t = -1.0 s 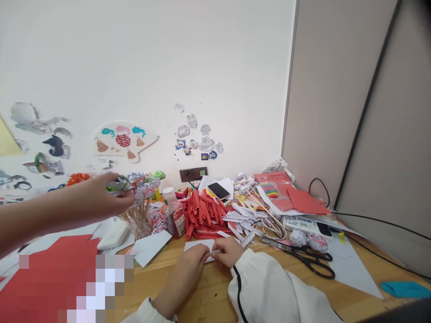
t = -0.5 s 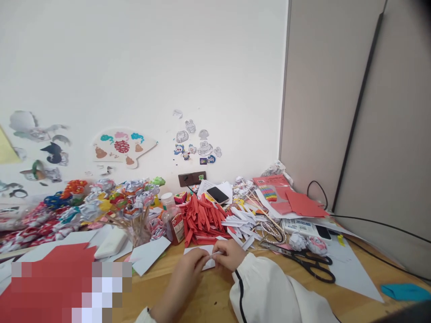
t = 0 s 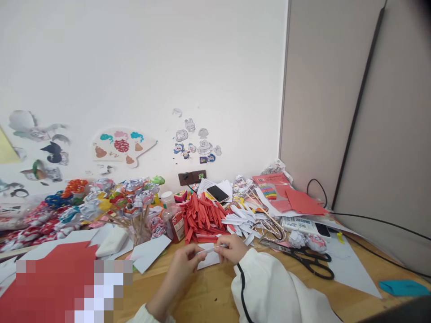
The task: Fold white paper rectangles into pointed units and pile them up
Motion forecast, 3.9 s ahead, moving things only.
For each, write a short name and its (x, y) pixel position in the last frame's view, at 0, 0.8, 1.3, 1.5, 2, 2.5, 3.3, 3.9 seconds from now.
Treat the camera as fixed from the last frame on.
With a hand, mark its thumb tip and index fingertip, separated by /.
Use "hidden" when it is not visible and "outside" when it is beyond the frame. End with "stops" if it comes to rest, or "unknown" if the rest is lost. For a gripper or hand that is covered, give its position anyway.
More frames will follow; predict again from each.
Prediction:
right hand: (215, 250)/(217, 254) (218, 241)/(224, 252) (217, 244)/(223, 251) (219, 239)/(224, 252) (219, 242)/(219, 251) (217, 247)/(218, 252) (221, 238)/(222, 257) (221, 237)/(222, 253)

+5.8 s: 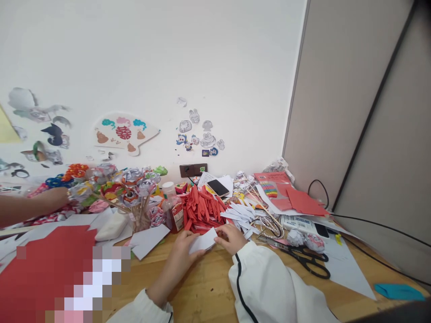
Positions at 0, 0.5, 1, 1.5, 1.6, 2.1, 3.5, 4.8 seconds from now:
white paper rectangle: (204, 240) (205, 239) (205, 236) (207, 236) (208, 237) (209, 245) (211, 241) (213, 233)
left hand: (204, 250)/(203, 235) (202, 244)/(203, 234) (204, 242)/(206, 235) (205, 244)/(206, 233) (207, 243)/(209, 237) (207, 243)/(209, 248) (207, 247)/(207, 250) (209, 246)/(208, 251)
right hand: (216, 239)/(215, 232) (216, 237)/(216, 231) (212, 236)/(212, 222) (213, 236)/(214, 226) (212, 235)/(215, 228) (212, 235)/(215, 232) (212, 239)/(211, 234) (208, 246)/(207, 236)

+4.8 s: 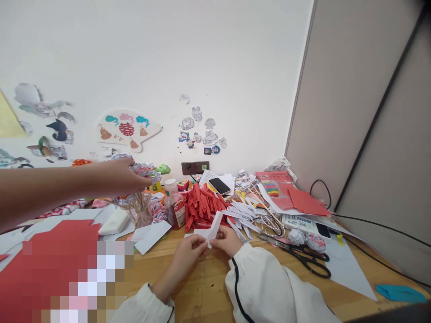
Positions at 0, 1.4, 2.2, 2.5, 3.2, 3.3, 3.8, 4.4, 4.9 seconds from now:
white paper rectangle: (214, 230) (215, 237) (211, 248) (209, 250) (209, 250) (208, 250) (208, 249) (207, 245) (209, 234)
left hand: (209, 243)/(209, 248) (213, 245)/(211, 254) (214, 247)/(214, 257) (213, 245)/(212, 255) (214, 244)/(212, 252) (214, 244)/(212, 252) (214, 242)/(210, 251) (213, 246)/(210, 250) (214, 236)/(209, 245)
right hand: (208, 243)/(208, 233) (210, 242)/(209, 240) (210, 237)/(211, 240) (209, 236)/(211, 240) (211, 233)/(214, 241) (212, 232)/(215, 241) (210, 235)/(212, 241) (208, 238)/(210, 239) (210, 230)/(213, 236)

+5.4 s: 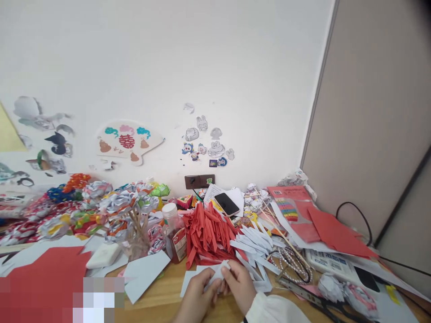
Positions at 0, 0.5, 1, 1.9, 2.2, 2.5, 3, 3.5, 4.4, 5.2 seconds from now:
white paper rectangle: (218, 274) (219, 277) (220, 275) (220, 282) (224, 287) (225, 285) (226, 282) (228, 278) (223, 276) (224, 277)
left hand: (223, 277)/(219, 292) (224, 285)/(219, 291) (222, 287)/(217, 291) (222, 270)/(225, 282) (225, 275)/(231, 296) (227, 276)/(231, 290) (227, 276)/(227, 297) (227, 277)/(226, 295) (223, 278)/(218, 292) (222, 280)/(221, 290)
right hand: (221, 268)/(224, 278) (224, 269)/(224, 268) (227, 264)/(226, 262) unknown

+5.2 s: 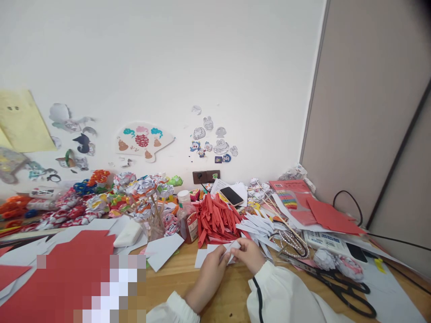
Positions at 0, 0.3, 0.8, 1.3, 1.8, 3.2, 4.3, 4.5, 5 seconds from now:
white paper rectangle: (230, 251) (231, 251) (231, 251) (231, 250) (230, 249) (230, 250) (228, 256) (227, 259) (234, 267)
left hand: (229, 252)/(228, 261) (229, 252)/(229, 261) (228, 250)/(230, 260) (227, 250)/(228, 260) (227, 248)/(226, 259) (228, 249)/(227, 260) (232, 250)/(230, 252) (230, 250)/(230, 246) (229, 250)/(228, 252)
right hand: (229, 250)/(232, 251) (230, 248)/(232, 249) (231, 245)/(231, 249) (231, 245)/(232, 246) (233, 242)/(231, 240) (233, 244)/(230, 241) (234, 240)/(232, 240) (235, 242)/(233, 243) (235, 247)/(231, 247)

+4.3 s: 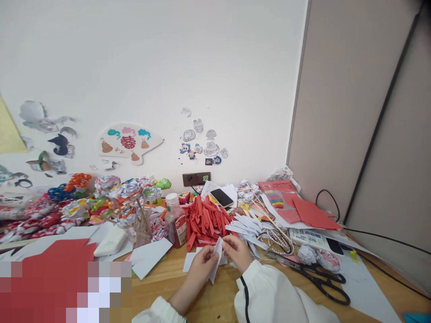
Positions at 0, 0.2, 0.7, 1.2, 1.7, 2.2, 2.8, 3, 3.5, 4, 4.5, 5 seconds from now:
white paper rectangle: (217, 258) (216, 262) (222, 269) (220, 270) (220, 273) (220, 274) (222, 269) (220, 271) (220, 273) (220, 268) (217, 247) (218, 265)
left hand: (221, 252)/(219, 255) (219, 253)/(218, 249) (217, 252)/(217, 255) (216, 247)/(216, 253) (216, 250)/(217, 254) (215, 249)/(214, 255) (213, 244)/(219, 254) (215, 246)/(217, 256) (218, 251)/(214, 259) (214, 248)/(212, 253) (211, 243)/(204, 248) (222, 258)/(221, 261)
right hand: (223, 242)/(221, 243) (224, 244)/(222, 246) (224, 249)/(220, 250) (220, 252)/(216, 253) (220, 251)/(220, 254) (221, 252)/(221, 257) (223, 250)/(222, 254) (223, 251)/(222, 254) (220, 250)/(221, 254) (220, 252)/(219, 249) (226, 242)/(225, 242) (223, 249)/(217, 242)

